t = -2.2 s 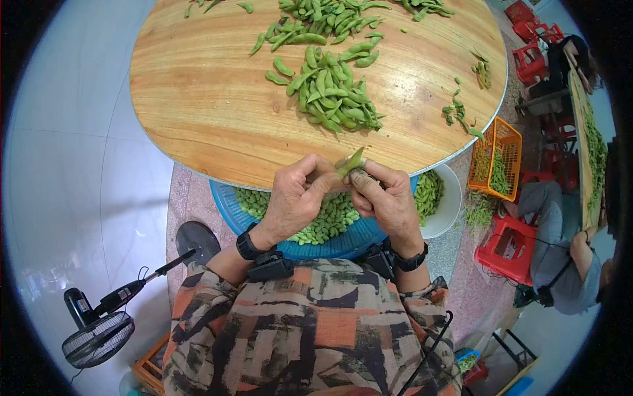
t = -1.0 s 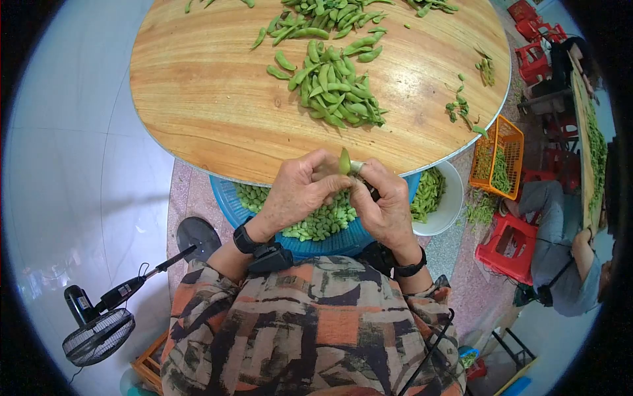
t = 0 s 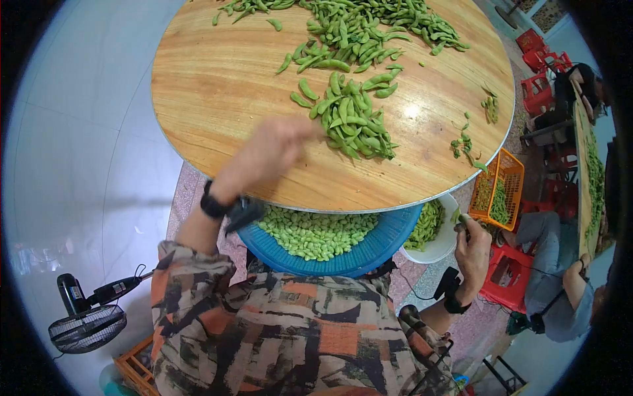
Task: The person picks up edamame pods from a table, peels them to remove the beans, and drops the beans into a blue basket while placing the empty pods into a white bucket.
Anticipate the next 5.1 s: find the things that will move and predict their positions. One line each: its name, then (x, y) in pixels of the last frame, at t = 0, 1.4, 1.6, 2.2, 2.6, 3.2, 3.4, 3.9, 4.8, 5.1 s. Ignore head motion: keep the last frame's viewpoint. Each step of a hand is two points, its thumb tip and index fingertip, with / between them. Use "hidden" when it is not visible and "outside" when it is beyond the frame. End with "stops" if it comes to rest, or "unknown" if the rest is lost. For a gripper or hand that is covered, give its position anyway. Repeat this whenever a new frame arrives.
green edamame pod: (301, 101) (355, 195) (350, 198) (340, 204) (345, 201) hidden hidden hidden hidden hidden
green edamame pod: (307, 89) (307, 89) (307, 89) (307, 89) (307, 89) (311, 91) (307, 101) (348, 180) (350, 186) (347, 194)
left hand: (309, 144)/(321, 132) (342, 196)/(348, 181) (344, 205)/(344, 190) (334, 204)/(340, 202) (329, 207)/(349, 191) (303, 89)/(309, 78) (300, 106)/(304, 93) (335, 187)/(337, 182) (348, 191)/(344, 182) (343, 186)/(348, 195)
right hand: (462, 228)/(462, 218) (361, 201)/(352, 203) (355, 210)/(348, 207) (350, 217)/(344, 216) (357, 213)/(354, 202) (456, 219)/(458, 205) (418, 206)/(416, 189) (354, 189)/(346, 179) (362, 197)/(355, 188) (358, 201)/(356, 190)

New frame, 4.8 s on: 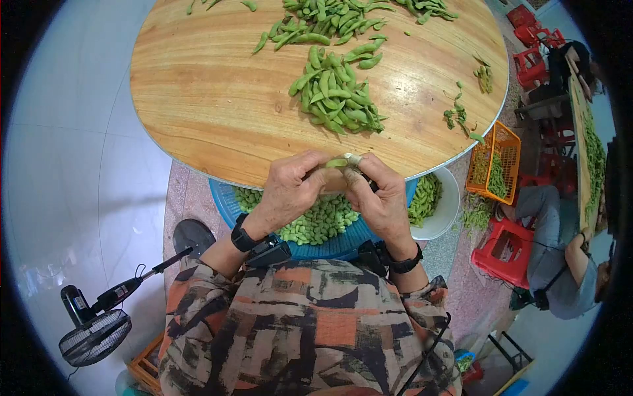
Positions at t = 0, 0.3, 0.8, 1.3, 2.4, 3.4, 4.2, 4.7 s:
green edamame pod: (336, 163) (333, 172) (335, 167) (443, 190) hidden hidden hidden hidden
green edamame pod: hidden hidden hidden hidden (346, 151) (343, 172) (371, 182) hidden
left hand: (334, 169)/(329, 159) (328, 164)/(335, 174) (331, 181)/(346, 173) (319, 179)/(336, 164) (333, 163)/(331, 159) (332, 168)/(332, 178) (327, 203)/(345, 200) (321, 126)/(315, 117)
right hand: (349, 175)/(341, 165) (346, 179)/(343, 168) (351, 175)/(349, 161) (458, 203)/(456, 187) (354, 161)/(341, 153) (354, 184)/(347, 178) (386, 188)/(380, 176) (435, 184)/(434, 168)

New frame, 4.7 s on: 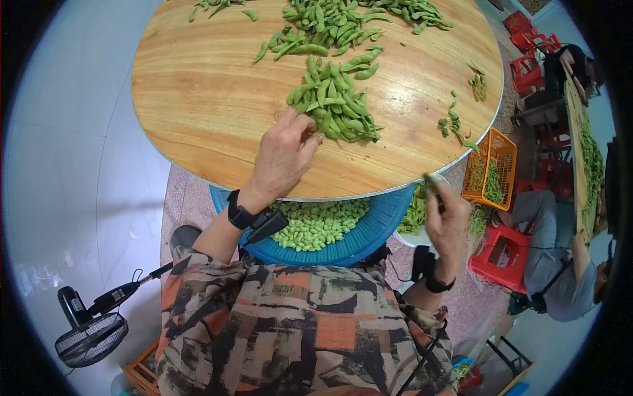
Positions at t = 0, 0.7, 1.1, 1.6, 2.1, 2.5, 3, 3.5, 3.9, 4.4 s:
green edamame pod: (316, 131) (344, 176) (340, 181) (338, 182) (335, 182) hidden hidden hidden hidden hidden
green edamame pod: hidden (325, 128) (325, 128) (325, 128) (325, 128) (325, 128) (342, 155) (349, 170) (354, 189) (342, 186)
left hand: (319, 134)/(314, 126) (329, 188)/(330, 182) (338, 196)/(336, 186) (331, 180)/(337, 194) (330, 188)/(343, 182) (321, 176)/(330, 166) (326, 156)/(332, 147) (333, 176)/(335, 166) (343, 196)/(342, 197) (339, 184)/(345, 175)
right hand: (430, 191)/(429, 175) (354, 177)/(341, 170) (349, 186)/(339, 179) (347, 190)/(345, 178) (352, 186)/(348, 173) (449, 210)/(447, 196) (384, 176)/(382, 160) (358, 184)/(351, 171) (364, 190)/(350, 184) (354, 195)/(351, 182)

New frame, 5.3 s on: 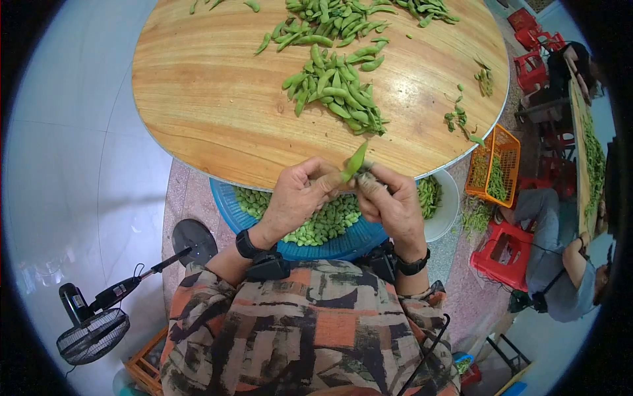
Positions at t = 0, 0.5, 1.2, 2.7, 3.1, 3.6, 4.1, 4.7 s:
green edamame pod: hidden hidden hidden (350, 149) (347, 167) (348, 171) (346, 169) (350, 166)
left hand: (339, 176)/(340, 180) (336, 177)/(337, 183) (335, 180)/(341, 165) (339, 158)/(341, 157) (337, 173)/(339, 176) (352, 178)/(347, 175) (341, 168)/(357, 162) (340, 175)/(356, 157)
right hand: (362, 179)/(347, 172) (356, 181)/(346, 180) (349, 190)/(343, 184) (359, 163)/(347, 154) (359, 173)/(347, 170) (360, 187)/(355, 179) (359, 178)/(358, 163) (360, 171)/(357, 164)

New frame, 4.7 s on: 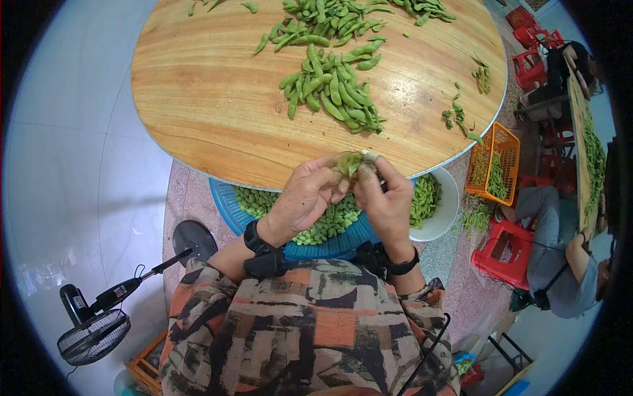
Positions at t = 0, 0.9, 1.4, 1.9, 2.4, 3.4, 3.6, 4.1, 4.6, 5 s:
green edamame pod: (347, 164) (458, 184) hidden hidden hidden hidden hidden hidden hidden hidden
green edamame pod: (293, 105) (289, 104) (334, 139) (331, 153) (339, 166) (329, 164) (354, 177) hidden hidden hidden
left hand: (337, 173)/(353, 156) (299, 133)/(297, 124) (325, 150)/(327, 149) (332, 167)/(327, 160) (329, 169)/(332, 157) (322, 169)/(344, 154) (322, 194)/(348, 174) (311, 89)/(314, 76) (338, 150)/(338, 161) (333, 160)/(324, 160)
right hand: (357, 169)/(354, 162) (464, 189)/(463, 178) (376, 165)/(368, 148) (347, 165)/(335, 166) (351, 173)/(337, 172) (344, 175)/(340, 166) (366, 183)/(361, 172) (460, 199)/(460, 187) (354, 161)/(344, 153) (352, 162)/(340, 158)

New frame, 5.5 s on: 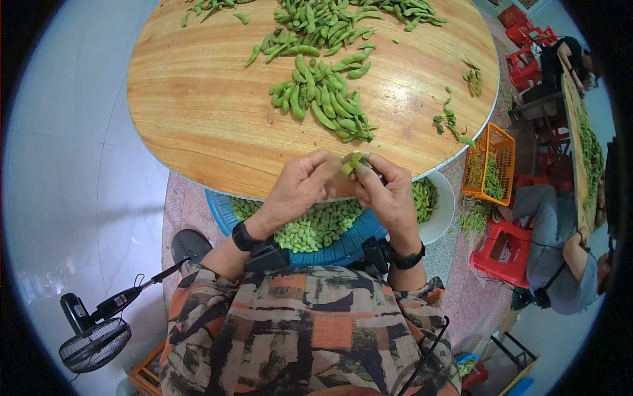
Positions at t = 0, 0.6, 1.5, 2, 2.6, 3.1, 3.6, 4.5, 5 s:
green edamame pod: (351, 163) (346, 158) (343, 177) (336, 150) (360, 154) hidden hidden hidden hidden
green edamame pod: (322, 116) (322, 116) (322, 116) (322, 116) (322, 116) (330, 117) (345, 145) (346, 168) (333, 153)
left hand: (340, 166)/(345, 173) (346, 167)/(342, 163) (344, 166)/(342, 165) (338, 157)/(345, 148) (323, 170)/(342, 161) (316, 118)/(326, 106) (337, 159)/(337, 155) (343, 179)/(340, 169) (336, 160)/(336, 153)
right hand: (356, 169)/(349, 174) (357, 175)/(356, 169) (352, 178)/(348, 180) (346, 163)/(345, 151) (366, 162)/(363, 150) (458, 203)/(460, 190) (353, 159)/(343, 147) (359, 174)/(357, 167) (345, 183)/(337, 182)

